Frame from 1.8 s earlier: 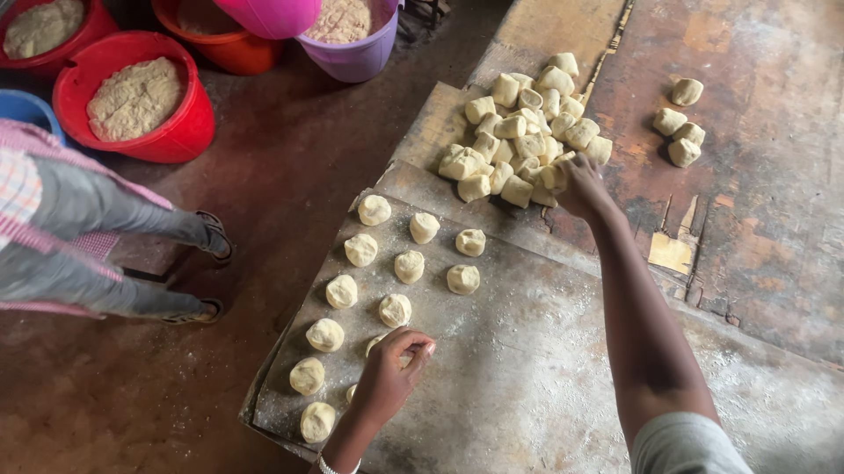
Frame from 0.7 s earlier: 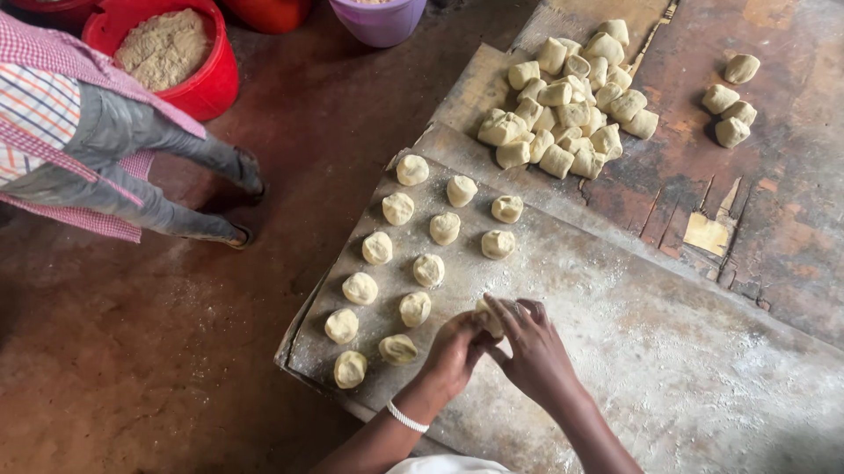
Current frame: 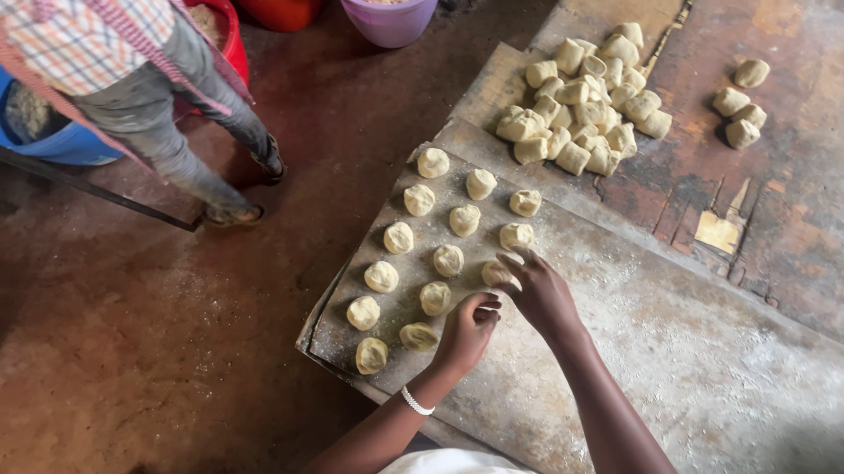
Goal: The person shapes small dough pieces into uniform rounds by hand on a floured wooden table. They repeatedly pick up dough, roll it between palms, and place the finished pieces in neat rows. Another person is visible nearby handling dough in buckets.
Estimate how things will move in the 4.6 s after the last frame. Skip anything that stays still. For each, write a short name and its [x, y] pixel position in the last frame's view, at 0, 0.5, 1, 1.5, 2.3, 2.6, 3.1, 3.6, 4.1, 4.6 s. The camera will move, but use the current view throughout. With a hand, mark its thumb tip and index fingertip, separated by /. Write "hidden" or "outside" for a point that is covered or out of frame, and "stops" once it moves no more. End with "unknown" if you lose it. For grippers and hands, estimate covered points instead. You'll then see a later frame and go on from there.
pale dough piece: hidden hidden hidden hidden [515, 164] [517, 165] [562, 167] [484, 321] [475, 331] [473, 333]
pale dough piece: hidden hidden hidden hidden [504, 146] [509, 144] [506, 125] [437, 282] [408, 383] [406, 396]
pale dough piece: hidden hidden hidden hidden [493, 137] [496, 137] [491, 141] [430, 304] [401, 407] [396, 419]
left hand: [495, 316]/[496, 301] [487, 302]/[484, 266] [493, 295]/[500, 270] [502, 261]/[505, 241] [501, 154]/[478, 123] [507, 150]/[487, 127] [494, 119]/[503, 118] [426, 285]/[441, 267] [402, 391]/[416, 364] [401, 403]/[416, 374]
right hand: [498, 288]/[502, 260] [502, 288]/[499, 254] [514, 275]/[509, 257] [544, 248]/[544, 236] [520, 183]/[526, 156] [517, 182]/[525, 152] [563, 167]/[568, 154] [477, 329]/[480, 302] [472, 340]/[478, 315] [479, 339]/[469, 312]

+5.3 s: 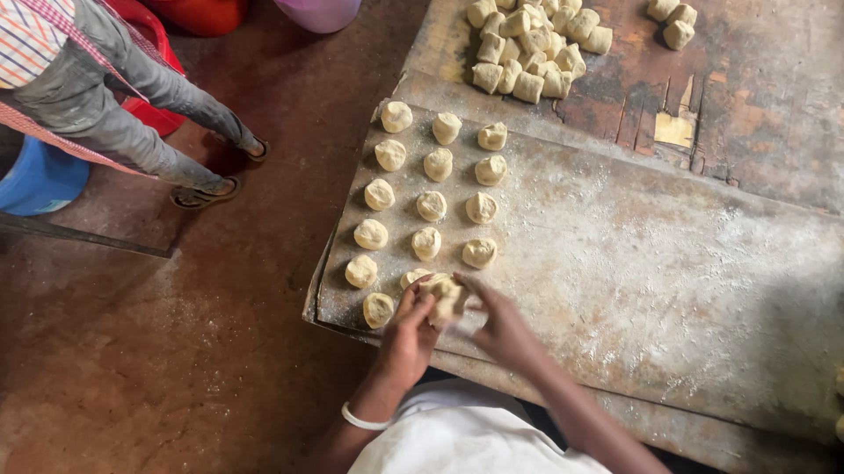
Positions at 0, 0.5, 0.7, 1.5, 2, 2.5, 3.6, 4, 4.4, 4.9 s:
pale dough piece: [450, 302] [477, 317] [478, 315] [472, 294] [470, 296] [472, 294] [475, 285] stops
pale dough piece: [435, 292] [444, 312] [445, 311] [396, 305] [384, 306] [433, 340] [440, 314] [441, 311] [443, 315] [450, 303]
left hand: [428, 297]/[438, 284] [442, 312]/[437, 289] [452, 319]/[448, 298] [395, 302]/[390, 282] [387, 310]/[383, 285] [438, 359]/[432, 320] [430, 332]/[434, 306] [431, 328]/[431, 308] [438, 331]/[439, 315] [486, 170]/[481, 170]
right hand: [449, 325]/[456, 280] [484, 323]/[487, 297] [471, 330]/[478, 293] [467, 307]/[470, 281] [486, 306]/[469, 282] [475, 309]/[466, 279] [449, 329]/[446, 302] [455, 323]/[450, 305] [456, 325]/[450, 314] [550, 196]/[548, 191]

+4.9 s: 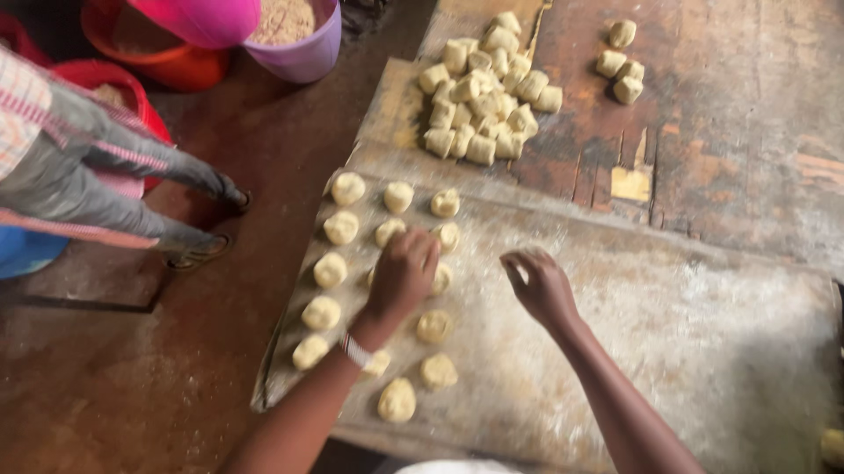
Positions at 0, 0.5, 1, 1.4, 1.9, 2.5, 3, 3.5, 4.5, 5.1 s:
pale dough piece: [520, 120] [520, 120] [521, 120] [545, 133] [573, 196] [525, 247] [505, 225] stops
pale dough piece: hidden hidden hidden hidden [497, 157] [459, 340] [432, 388] [427, 387] [431, 383] [436, 388]
pale dough piece: hidden hidden [480, 130] [485, 132] [478, 137] [447, 303] [417, 346] [411, 345] [415, 343] [420, 346]
cylindrical dough piece: [509, 145] [509, 145] [509, 145] [509, 149] [504, 188] [510, 179] stops
left hand: [435, 250]/[430, 251] [497, 156]/[498, 130] [494, 150]/[498, 143] [499, 156]/[501, 140] [469, 142]/[474, 133] [450, 299]/[463, 295] [427, 350]/[436, 337] [423, 351]/[431, 339] [424, 346]/[433, 336] [428, 349]/[439, 340]
right hand: [510, 267]/[508, 260] [528, 135]/[534, 123] [511, 136]/[521, 133] [554, 132]/[546, 138] [583, 203]/[566, 192] [519, 261]/[522, 236] [504, 232]/[497, 212] [498, 237]/[487, 217] [504, 224]/[501, 211] [506, 231]/[493, 212]

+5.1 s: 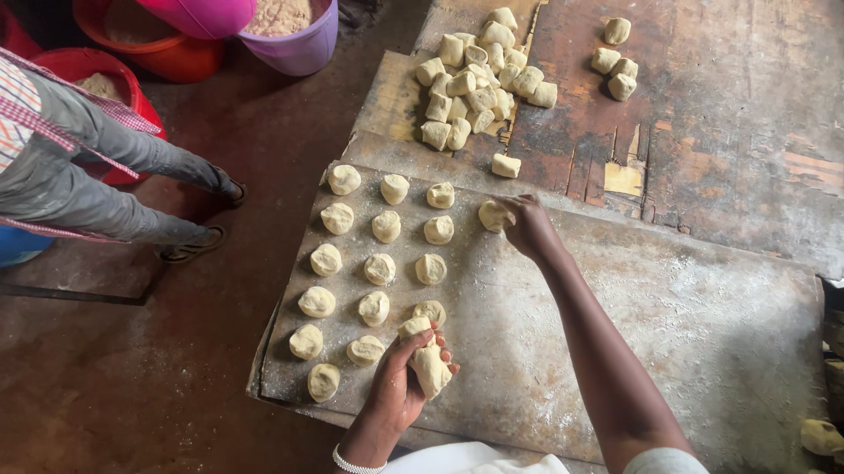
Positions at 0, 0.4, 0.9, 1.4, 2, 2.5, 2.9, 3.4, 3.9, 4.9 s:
pale dough piece: [431, 371] [452, 348] [489, 344] [518, 331] [508, 344] [531, 287] [496, 255] [486, 257] [490, 262] [493, 263]
pale dough piece: [415, 330] [421, 325] [427, 336] [425, 334] [452, 355] [411, 353] [395, 357] [394, 357] [393, 360] [390, 366]
left hand: [424, 333]/[434, 325] [426, 328]/[432, 308] [445, 343]/[433, 319] [436, 338]/[433, 320] [480, 381]/[477, 353] [427, 371]/[436, 350] [416, 373]/[420, 359] [417, 371]/[418, 358] [416, 373]/[418, 358] [411, 380]/[412, 363]
right hand: [501, 219]/[487, 199] [473, 309]/[467, 288] [484, 356]/[488, 330] [536, 332]/[520, 317] [520, 348]/[509, 330] [536, 288]/[527, 274] [499, 259]/[495, 240] [490, 259]/[487, 249] [495, 258]/[489, 250] [509, 261]/[500, 241]

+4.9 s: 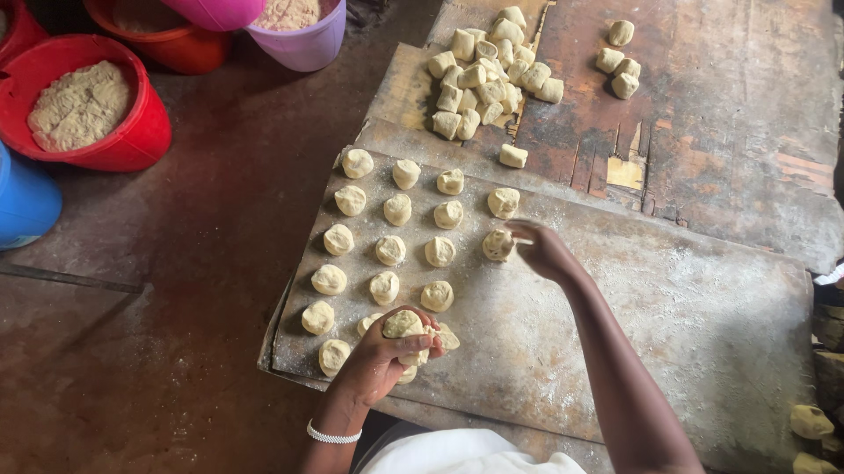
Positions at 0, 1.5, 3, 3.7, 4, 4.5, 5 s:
pale dough piece: [405, 328] [417, 332] [507, 290] [499, 288] [493, 286] [483, 285] [483, 285]
left hand: [426, 340]/[425, 326] [436, 341]/[437, 327] [490, 355]/[504, 347] [488, 287]/[491, 289] [483, 286]/[485, 279] [481, 272]/[482, 272] [503, 174]/[508, 159]
right hand: [513, 243]/[504, 224] [492, 249]/[490, 227] [502, 302]/[504, 280] [497, 298]/[495, 272] [500, 297]/[497, 284] [513, 285]/[512, 276] [551, 186]/[548, 183]

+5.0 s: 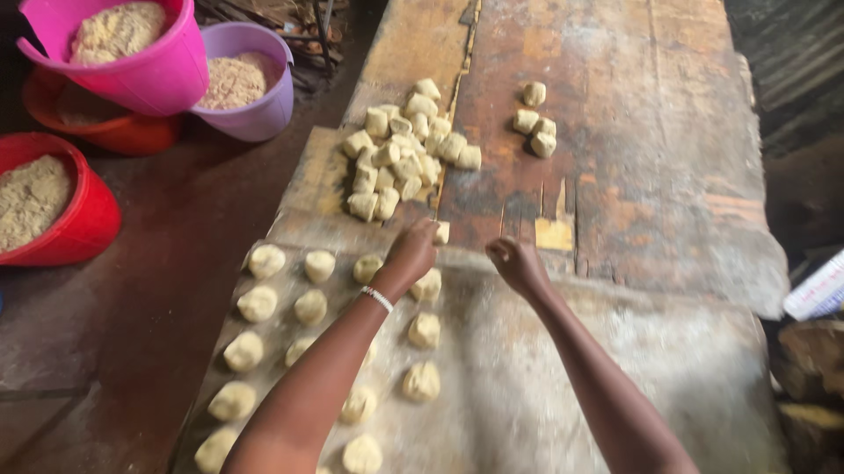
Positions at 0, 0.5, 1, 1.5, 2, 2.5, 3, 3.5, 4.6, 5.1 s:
cylindrical dough piece: [439, 233] [447, 219] [467, 201] [459, 238] [423, 412] outside outside outside outside outside
pale dough piece: [542, 145] [539, 140] [535, 150] [550, 165] [463, 378] outside [415, 448] stops
pale dough piece: [545, 128] [543, 126] [538, 134] [551, 149] [432, 372] outside outside outside outside outside
left hand: [434, 248]/[438, 232] [434, 231]/[445, 218] [463, 188]/[466, 196] [455, 221]/[461, 233] [447, 383]/[450, 354] outside/[398, 463] outside outside outside outside
right hand: [491, 251]/[488, 247] [522, 148]/[556, 112] [534, 160]/[549, 138] [537, 162]/[544, 146] [452, 396]/[452, 352] outside/[453, 449] [435, 461]/[414, 417] [416, 458]/[410, 423] outside outside

